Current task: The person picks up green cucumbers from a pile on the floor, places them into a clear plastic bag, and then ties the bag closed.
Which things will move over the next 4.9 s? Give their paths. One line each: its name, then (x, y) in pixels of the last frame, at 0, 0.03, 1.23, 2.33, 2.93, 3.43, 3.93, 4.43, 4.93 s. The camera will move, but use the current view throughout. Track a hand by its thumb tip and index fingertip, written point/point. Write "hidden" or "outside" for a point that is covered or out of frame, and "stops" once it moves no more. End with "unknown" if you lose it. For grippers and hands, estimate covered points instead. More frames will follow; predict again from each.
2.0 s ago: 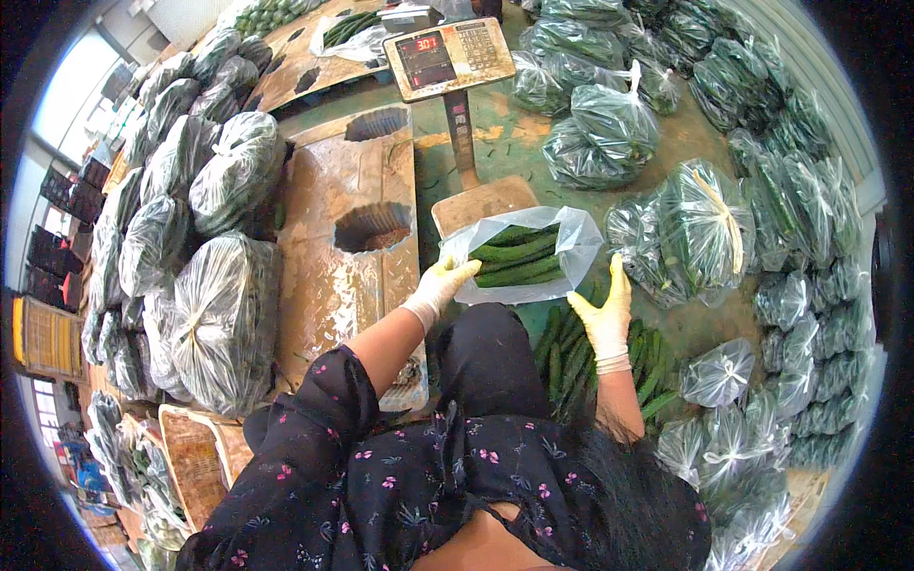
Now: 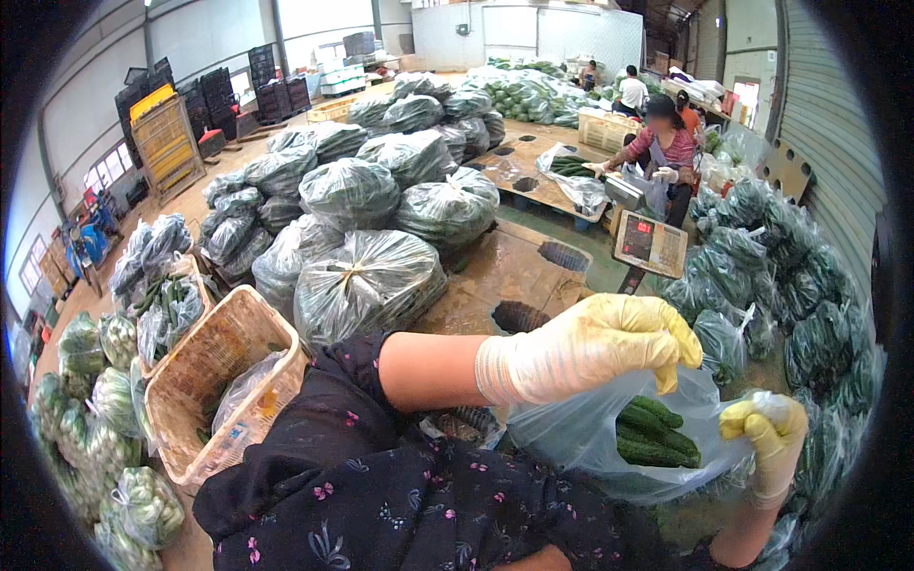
clear plastic bag filled with cucumbers: (643, 431) (642, 433) (626, 464) (598, 470) (603, 466) (592, 452) (586, 458) (583, 460) (594, 455)
left hand: (676, 351)/(691, 360) (678, 355)/(693, 365) (666, 428)/(646, 462) (616, 445)/(634, 443) (629, 429)/(659, 420) (569, 455)/(567, 444) (610, 425)/(606, 446) (621, 458)/(645, 422) (633, 439)/(634, 437)
right hand: (752, 418)/(735, 418) (744, 423)/(731, 422) (668, 443)/(669, 413) (643, 403)/(617, 399) (642, 394)/(636, 373) (650, 423)/(646, 409) (640, 428)/(639, 408) (631, 419)/(641, 394) (640, 432)/(656, 395)

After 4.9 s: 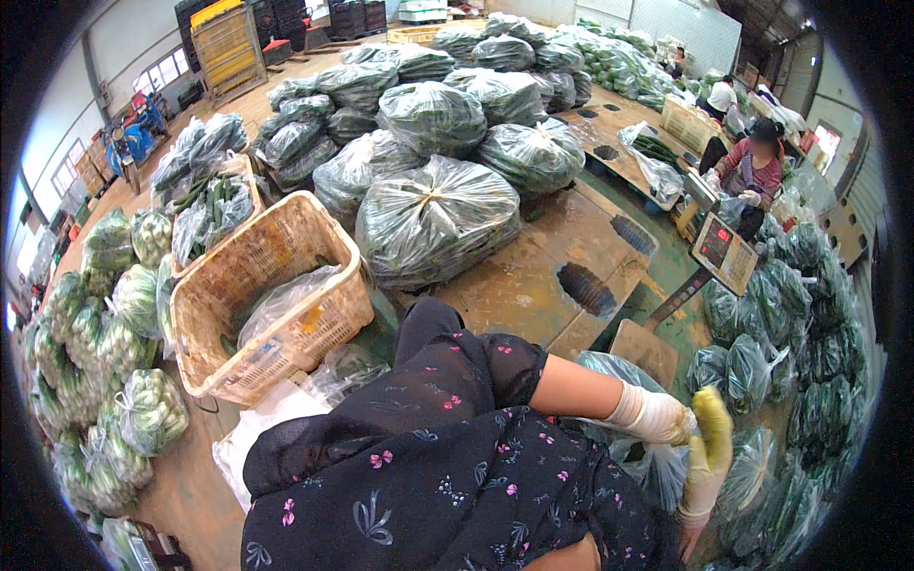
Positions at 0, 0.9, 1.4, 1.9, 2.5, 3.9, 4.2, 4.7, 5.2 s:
clear plastic bag filled with cucumbers: (640, 443) (628, 416) (629, 442) (656, 433) (651, 435) outside outside outside hidden
left hand: (671, 437)/(672, 435) (665, 454)/(666, 451) (676, 439)/(675, 434) (631, 431)/(623, 421) (687, 408)/(684, 406) (629, 359)/(623, 363) (619, 347)/(621, 346) (440, 260)/(442, 254) (323, 394)/(316, 395)
right hand: (696, 433)/(717, 401) (714, 422)/(694, 401) (674, 415)/(677, 400) (628, 444)/(646, 414) (666, 463)/(667, 459) outside (628, 528)/(619, 534) (585, 529)/(586, 532) (657, 487)/(658, 488)

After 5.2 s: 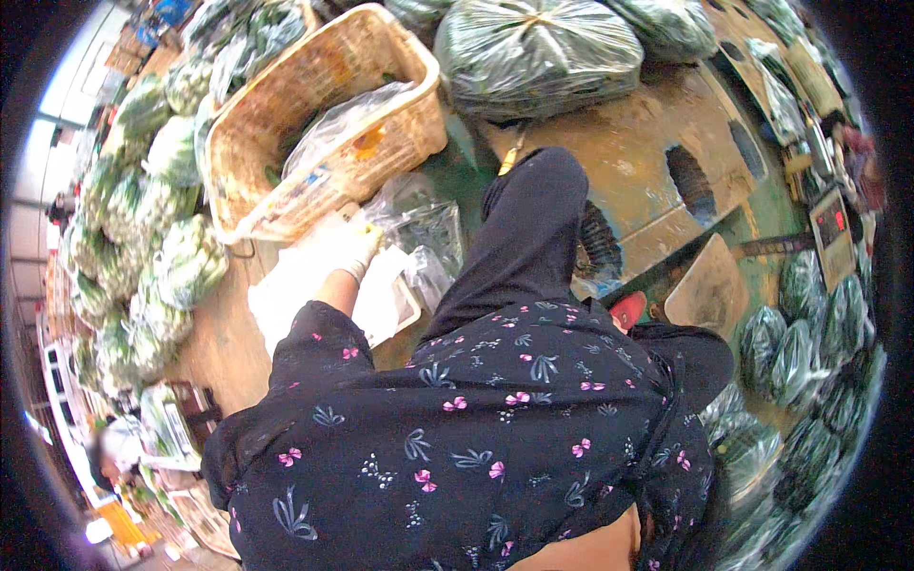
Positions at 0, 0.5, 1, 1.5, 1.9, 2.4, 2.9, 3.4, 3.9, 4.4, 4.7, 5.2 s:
translucent plastic bag with handles: hidden hidden hidden hidden (377, 272) (377, 303) (411, 288) (405, 285) (419, 283) (535, 139) (646, 204) (653, 266)
left hand: (374, 228)/(366, 229) (348, 247)/(347, 255) (377, 271)/(373, 274) (346, 263)/(332, 264) (372, 274)/(369, 276) (374, 308)/(374, 305) (405, 317)/(404, 313) (392, 288)/(387, 281) (386, 310)/(389, 305) (354, 198)/(362, 199) (474, 130)/(502, 137) (625, 168)/(627, 177)
right hand: (675, 428)/(675, 430) (770, 378)/(767, 375) (758, 232)/(756, 222) (618, 159)/(608, 139) (570, 175)/(556, 155) (407, 309)/(373, 275) (418, 289)/(412, 280) (410, 288)/(394, 266) (423, 253)/(424, 245) (626, 162)/(620, 133) (710, 248)/(718, 216) (715, 295)/(716, 272)

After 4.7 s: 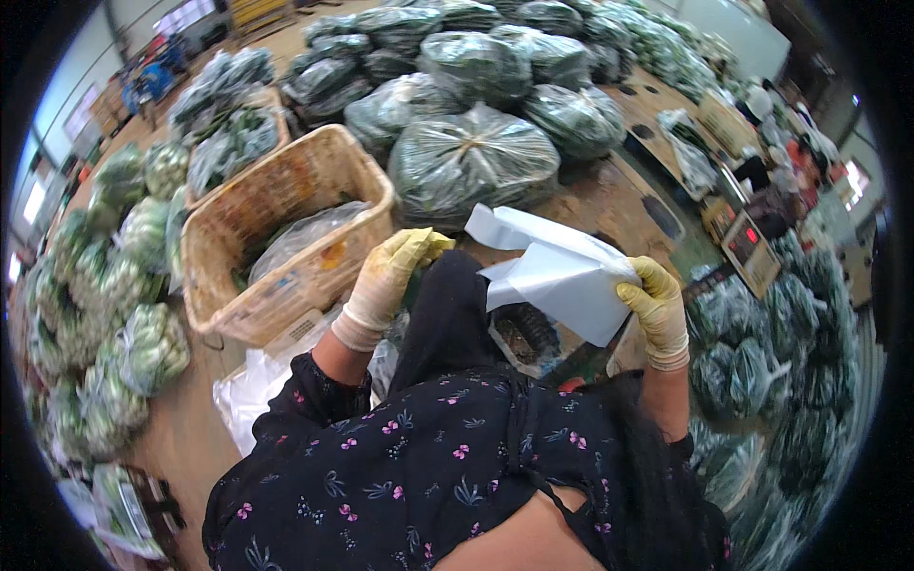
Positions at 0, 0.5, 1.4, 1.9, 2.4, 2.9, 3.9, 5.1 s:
translucent plastic bag with handles: (560, 274) (578, 323) (502, 276) (588, 244) (589, 310) (588, 301) (708, 354) (648, 342)
left hand: (425, 237)/(445, 242) (540, 252)/(544, 259) (436, 219)/(437, 227) (482, 230)/(490, 272) (540, 235)/(553, 256) (604, 328)/(609, 314) (679, 268)/(673, 257) (675, 235)/(674, 239)
right hand: (617, 291)/(618, 266) (637, 329)/(632, 311) (555, 271)/(555, 260) (637, 240)/(629, 234) (622, 315)/(616, 295) (621, 320)/(621, 314) (749, 379)/(750, 379) (558, 474)/(551, 483)

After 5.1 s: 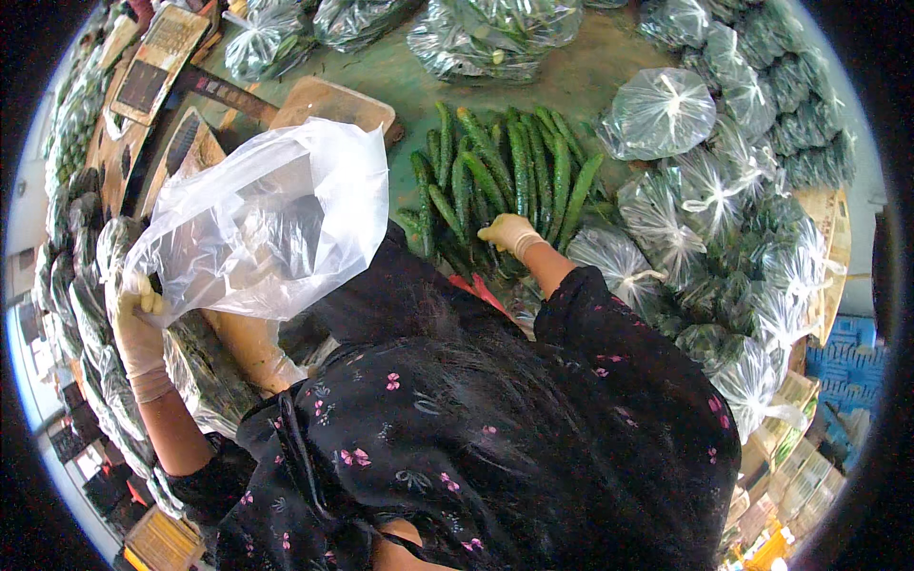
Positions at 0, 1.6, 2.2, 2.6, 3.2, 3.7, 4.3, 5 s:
translucent plastic bag with handles: (264, 221) (187, 208) (248, 165) (284, 139) (305, 149) (294, 141) (293, 138) (300, 133)
green cucumber: (503, 240) (436, 25) (289, 156) hidden hidden hidden hidden hidden
green cucumber: hidden hidden hidden hidden (428, 216) (263, 57) (304, 137) (285, 137)
left hand: (133, 286)/(136, 288) (117, 245)/(123, 215) (139, 222)/(154, 211) (218, 188)/(232, 175) (247, 185)/(264, 181) (239, 174)/(259, 164) (220, 178)/(238, 157) (235, 179)/(252, 165)
right hand: (481, 239)/(496, 237) (411, 104)/(410, 66) (332, 134)/(314, 112) (363, 136)/(357, 134) (437, 232)/(441, 229) (369, 103)/(341, 72) (356, 96)/(349, 91) (443, 259)/(452, 236)

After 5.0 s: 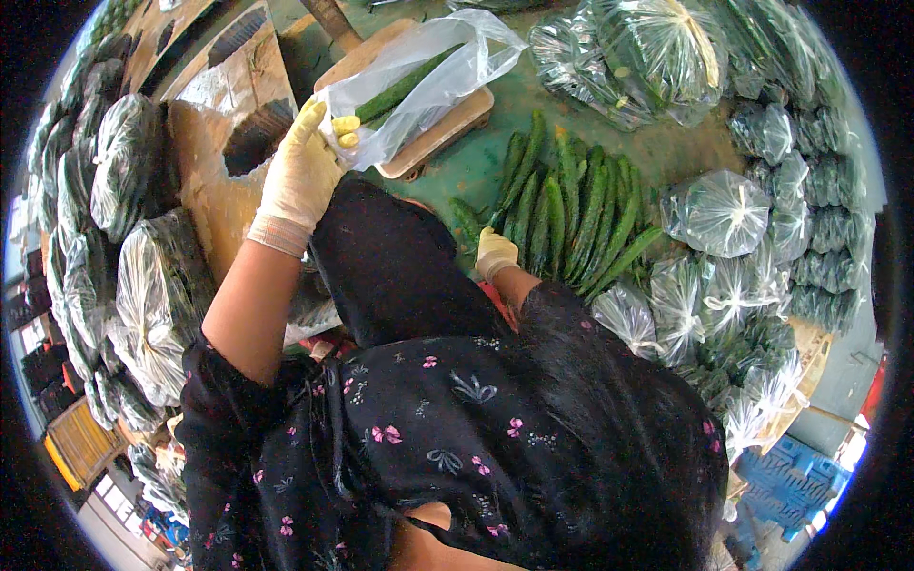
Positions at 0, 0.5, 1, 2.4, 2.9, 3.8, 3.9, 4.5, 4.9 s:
translucent plastic bag with handles: (421, 86) (434, 86) (438, 88) (429, 107) stops
green cucumber: (478, 236) (530, 173) (408, 78) (394, 97) stops
pair of long green cucumbers: hidden hidden hidden (570, 204) (600, 175) (611, 61) (606, 74) (577, 194) (569, 201)
left hand: (321, 103)/(342, 93) (355, 105)/(364, 120) (332, 91)/(354, 85) (320, 95)/(337, 93) (323, 96)/(342, 95) (331, 92)/(357, 100) (327, 93)/(351, 99) (322, 99)/(342, 95) (323, 95)/(341, 92)
right hand: (475, 260)/(491, 240) (540, 164)/(515, 150) (409, 100)/(388, 74) (545, 220)/(579, 192) (580, 198)/(587, 170) (647, 73)/(617, 16) (611, 86)/(587, 37) (555, 195)/(586, 187) (547, 211)/(572, 203)

